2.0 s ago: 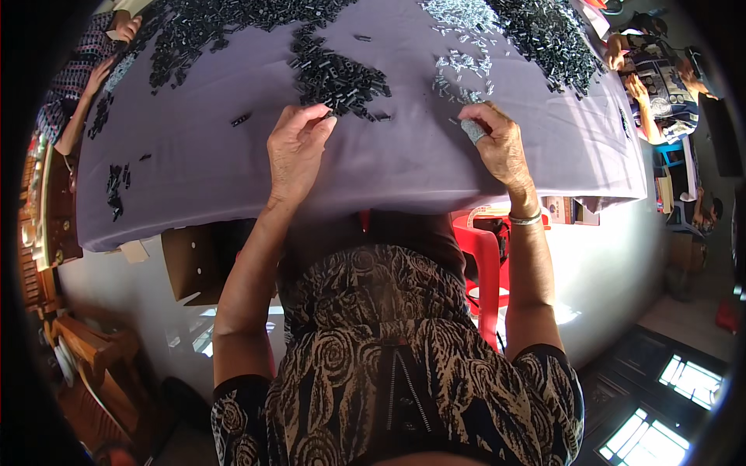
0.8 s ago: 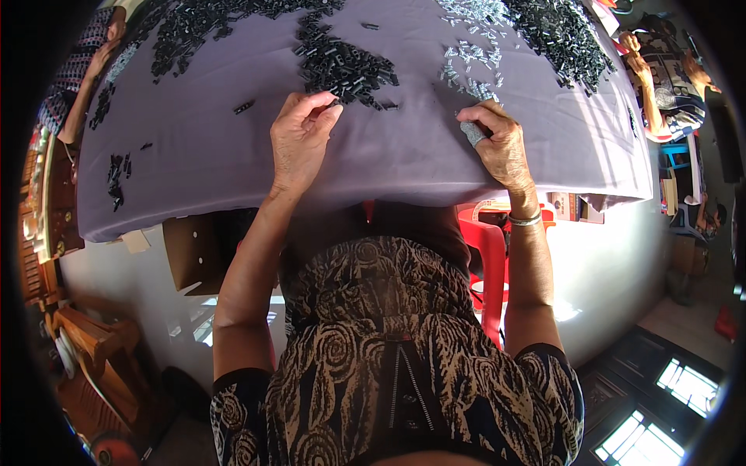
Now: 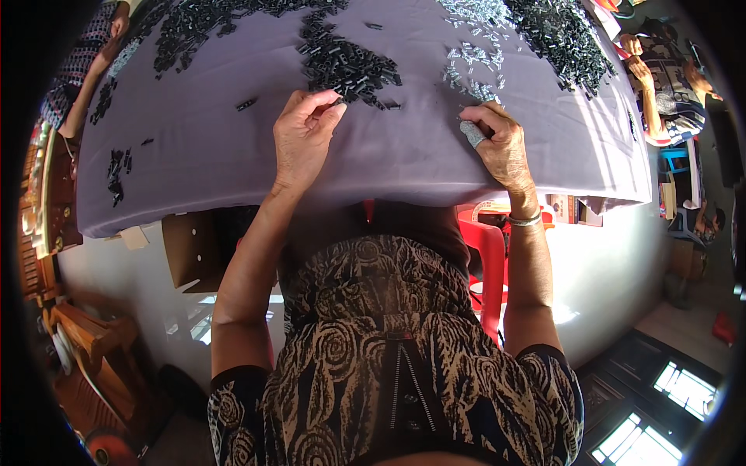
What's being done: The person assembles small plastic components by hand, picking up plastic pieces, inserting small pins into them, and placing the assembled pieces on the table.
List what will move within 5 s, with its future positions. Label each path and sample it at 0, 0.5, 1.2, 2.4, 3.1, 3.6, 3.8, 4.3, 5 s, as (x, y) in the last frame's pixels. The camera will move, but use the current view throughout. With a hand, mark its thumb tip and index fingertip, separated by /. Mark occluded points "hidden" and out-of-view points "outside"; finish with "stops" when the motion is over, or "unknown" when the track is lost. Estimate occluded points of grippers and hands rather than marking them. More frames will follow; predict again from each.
small black plastic piece: (340, 100) (360, 108) (367, 116) (354, 105) (358, 104) (355, 105) (353, 104) (344, 101) (343, 98)
left hand: (340, 108)/(338, 95) (357, 115)/(359, 101) (365, 126)/(366, 111) (354, 113)/(355, 100) (355, 114)/(356, 101) (355, 115)/(355, 103) (352, 113)/(352, 101) (345, 109)/(344, 100) (341, 105)/(341, 94)
right hand: (473, 129)/(466, 115) (442, 120)/(441, 113) (383, 115)/(382, 115) (399, 108)/(402, 103) (373, 97)/(365, 86) (364, 95)/(357, 91) (361, 96)/(356, 89) (351, 93)/(347, 90) (356, 79)/(351, 87)

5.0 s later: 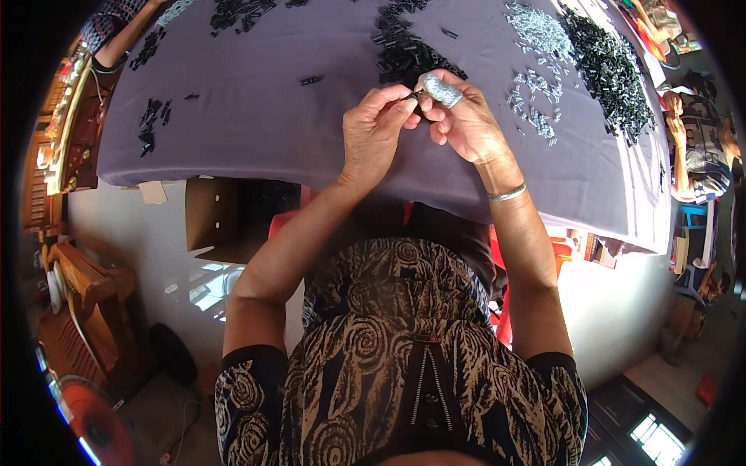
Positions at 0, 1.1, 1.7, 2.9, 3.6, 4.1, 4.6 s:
small black plastic piece: (414, 97) hidden hidden hidden (305, 71) hidden hidden
left hand: (410, 103)/(411, 93) (412, 118)/(423, 115) (399, 127)/(410, 123) (369, 77)/(368, 69) (306, 72)/(304, 69) (297, 63)/(290, 51) (372, 84)/(367, 66)
right hand: (432, 82)/(425, 89) (405, 124)/(387, 142) (388, 132)/(372, 149) (427, 88)/(415, 125) (663, 440)/outside (412, 203)/(424, 196) (484, 44)/(484, 35)

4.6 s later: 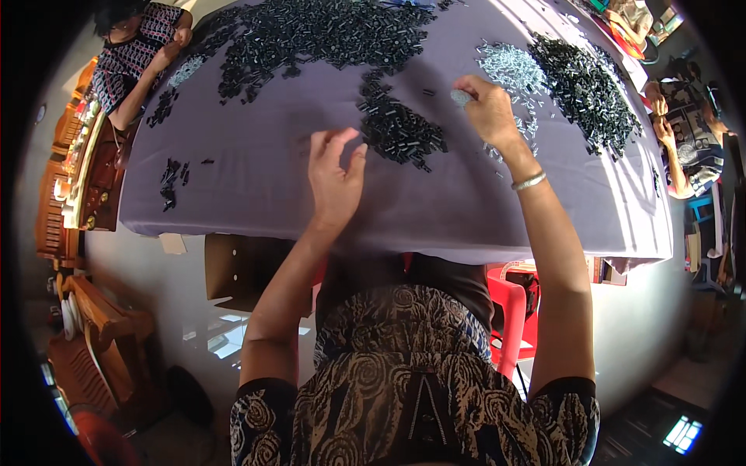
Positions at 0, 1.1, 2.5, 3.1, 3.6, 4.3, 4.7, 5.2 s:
small black plastic piece: hidden (426, 180) (410, 178) (410, 177) (408, 175) (397, 166) (400, 168) (403, 170)
left hand: (361, 149)/(355, 134) (428, 191)/(436, 161) (411, 185)/(415, 173) (413, 186)/(410, 175) (410, 184)/(409, 172) (399, 174)/(395, 161) (404, 175)/(400, 165) (405, 178)/(403, 167)
right hand: (458, 95)/(457, 86) (438, 180)/(422, 149) (503, 177)/(505, 170) (421, 172)/(415, 168) (421, 168)/(413, 163) (433, 169)/(437, 159) (441, 161)/(448, 158) (446, 153)/(436, 144)

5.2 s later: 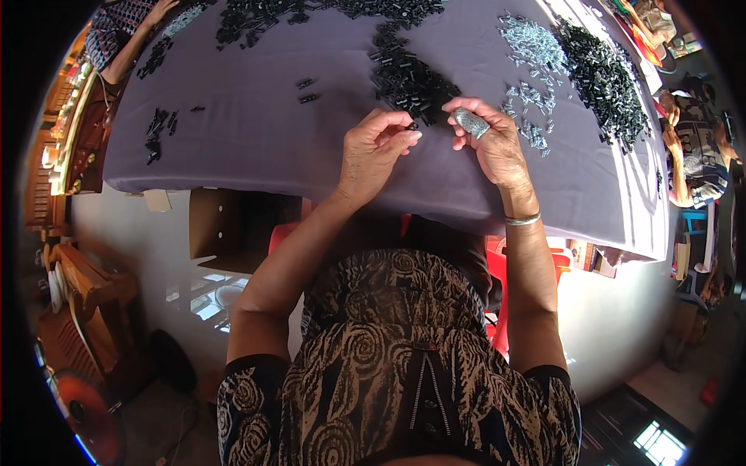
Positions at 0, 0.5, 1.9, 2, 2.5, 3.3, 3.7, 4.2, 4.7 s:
small black plastic piece: (413, 126) (420, 130) (418, 126) (424, 125) (430, 137) hidden hidden (423, 145) (330, 100)
left hand: (414, 135)/(413, 123) (421, 140)/(418, 126) (417, 137)/(415, 124) (422, 137)/(420, 122) (433, 145)/(429, 132) (432, 154)/(430, 161) (428, 150)/(435, 154) (426, 153)/(427, 139) (333, 106)/(328, 93)
right hand: (461, 113)/(451, 103) (447, 123)/(435, 112) (454, 103)/(432, 114) (462, 99)/(430, 130) (441, 117)/(426, 150) (419, 148)/(396, 163) (412, 144)/(401, 159) (436, 125)/(426, 164) (462, 111)/(465, 99)

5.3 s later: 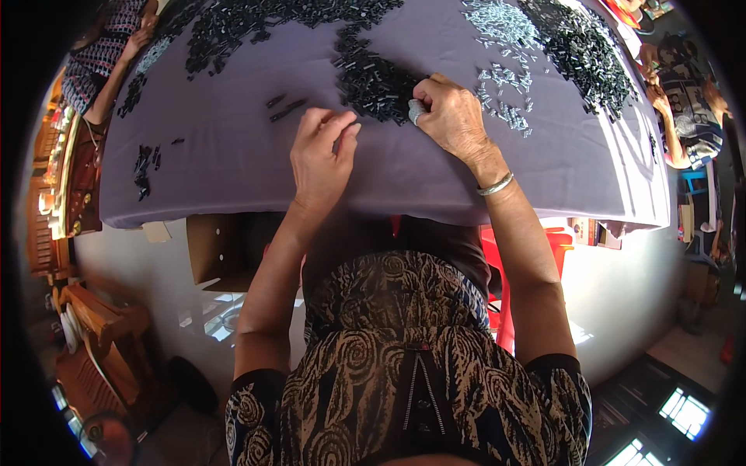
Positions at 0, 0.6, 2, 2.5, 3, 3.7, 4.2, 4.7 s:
small black plastic piece: hidden (395, 145) (397, 138) (398, 135) (393, 130) (376, 122) (381, 122) (383, 123)
left hand: (354, 126)/(351, 115) (389, 151)/(392, 136) (392, 144)/(401, 135) (394, 141)/(401, 132) (391, 139)/(396, 128) (373, 130)/(376, 116) (378, 131)/(383, 119) (380, 132)/(385, 122)
right hand: (422, 103)/(422, 98) (401, 156)/(405, 149) (476, 97)/(477, 92) (421, 115)/(419, 110) (406, 128)/(400, 122) (444, 106)/(439, 99) (421, 123)/(415, 114) (444, 121)/(442, 112)

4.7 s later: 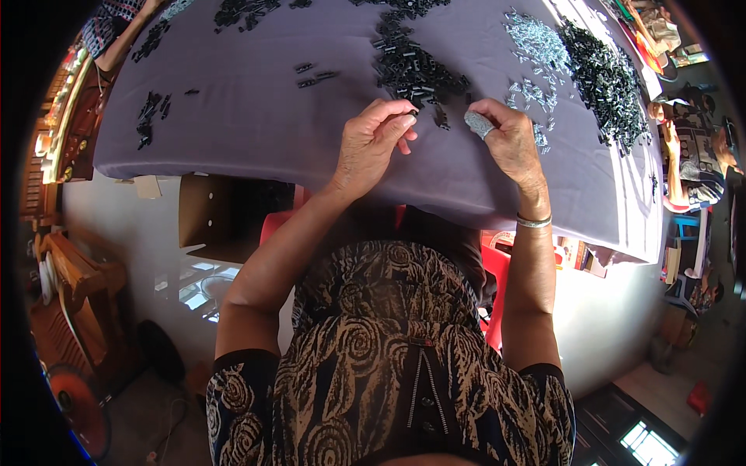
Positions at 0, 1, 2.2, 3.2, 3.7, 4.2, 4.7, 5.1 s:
small black plastic piece: (414, 112) (414, 113) (419, 112) (420, 121) hidden hidden hidden (327, 87)
left hand: (409, 120)/(416, 111) (411, 120)/(416, 111) (414, 117)/(420, 115) (414, 128)/(427, 120) (413, 134)/(416, 133) (409, 133)/(412, 129) (394, 119)/(394, 108) (328, 94)/(327, 83)
right hand: (471, 122)/(470, 113) (439, 112)/(429, 102) (430, 117)/(423, 102) (427, 120)/(425, 156) (405, 138)/(387, 163) (396, 131)/(382, 153) (419, 112)/(408, 143) (439, 114)/(455, 113)

